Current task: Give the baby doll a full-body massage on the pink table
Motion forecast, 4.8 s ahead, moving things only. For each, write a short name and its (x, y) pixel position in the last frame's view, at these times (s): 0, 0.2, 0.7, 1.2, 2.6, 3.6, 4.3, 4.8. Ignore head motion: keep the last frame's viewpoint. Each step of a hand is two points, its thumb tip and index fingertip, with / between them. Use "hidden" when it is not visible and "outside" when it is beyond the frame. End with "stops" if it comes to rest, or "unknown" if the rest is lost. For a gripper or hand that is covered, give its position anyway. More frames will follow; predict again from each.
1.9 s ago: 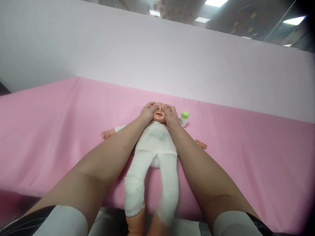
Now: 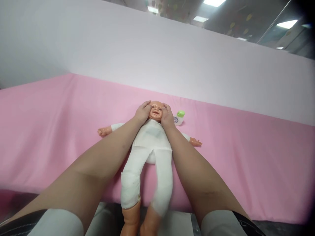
left hand: (152, 106)/(152, 102) (151, 105)/(152, 104) (153, 113)/(150, 110) (153, 114)/(150, 111) (148, 109)/(148, 109) (147, 108)/(148, 109) (151, 111)/(149, 109) (151, 110)/(149, 111)
right hand: (163, 107)/(163, 104) (166, 108)/(163, 107) (155, 114)/(159, 111) (154, 116)/(158, 111) (160, 112)/(160, 110) (162, 110)/(160, 109) (157, 113)/(160, 110) (158, 111)/(160, 109)

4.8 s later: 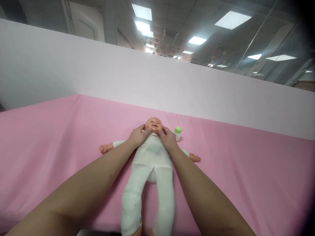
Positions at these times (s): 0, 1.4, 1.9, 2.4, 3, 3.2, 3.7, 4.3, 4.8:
left hand: (151, 127)/(150, 127) (151, 127)/(150, 126) (153, 129)/(150, 127) (146, 125)/(149, 127) (169, 121)/(168, 120) (179, 119)/(178, 127) (171, 116)/(172, 124) (135, 119)/(149, 122) (136, 123)/(155, 127)
right hand: (159, 128)/(160, 126) (161, 128)/(160, 125) (154, 131)/(159, 127) (161, 129)/(161, 125) (174, 136)/(174, 124) (175, 137)/(175, 124) (174, 138)/(175, 124) (131, 166)/(136, 135) (132, 176)/(136, 141)

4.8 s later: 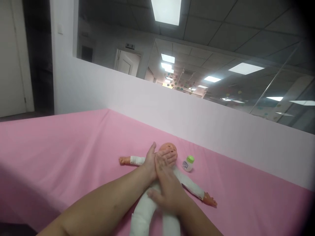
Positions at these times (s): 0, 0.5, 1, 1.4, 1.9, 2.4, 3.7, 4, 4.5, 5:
left hand: (157, 142)/(171, 150) (150, 138)/(163, 143) (160, 144)/(174, 151) (150, 137)/(163, 142) (159, 142)/(176, 151) (150, 136)/(165, 142) (159, 141)/(175, 149) (153, 136)/(168, 142) (159, 140)/(176, 148) (160, 142)/(167, 149)
right hand: (148, 192)/(156, 158) (154, 190)/(154, 161) (151, 190)/(160, 157) (153, 189)/(157, 159) (152, 186)/(160, 156) (154, 187)/(154, 161) (153, 184)/(161, 156) (155, 182)/(159, 157) (149, 191)/(158, 158) (158, 178)/(158, 159)

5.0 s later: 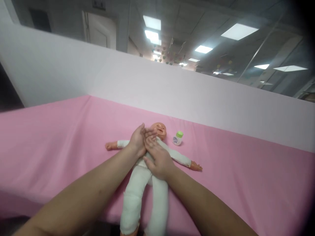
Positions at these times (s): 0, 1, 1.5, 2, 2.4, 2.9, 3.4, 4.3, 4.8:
left hand: (145, 124)/(152, 130) (151, 144)/(149, 146) (160, 180)/(174, 176) (150, 145)/(154, 141) (149, 145)/(149, 147) (151, 146)/(150, 147) (157, 206)/(173, 189) (149, 144)/(153, 139) (149, 144)/(152, 139)
right hand: (145, 159)/(143, 142) (156, 165)/(154, 145) (165, 148)/(161, 141) (165, 148)/(160, 141) (147, 216)/(133, 181) (160, 157)/(157, 144) (167, 148)/(161, 143) (150, 213)/(137, 183) (160, 154)/(157, 143)

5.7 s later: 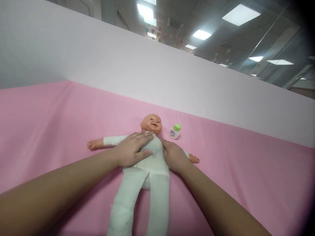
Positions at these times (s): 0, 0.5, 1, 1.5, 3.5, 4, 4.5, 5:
left hand: (152, 152)/(155, 136) (145, 138)/(146, 135) (145, 139)/(147, 135) (118, 140)/(117, 130) (111, 125)/(109, 125) (111, 125)/(111, 124) (112, 125)/(111, 125) (109, 128)/(110, 124)
right hand: (165, 148)/(157, 138) (141, 221)/(128, 186) (156, 155)/(154, 137) (176, 156)/(178, 140) (193, 146)/(192, 144) (192, 144)/(189, 142) (192, 145)/(194, 147) (194, 147)/(190, 143)

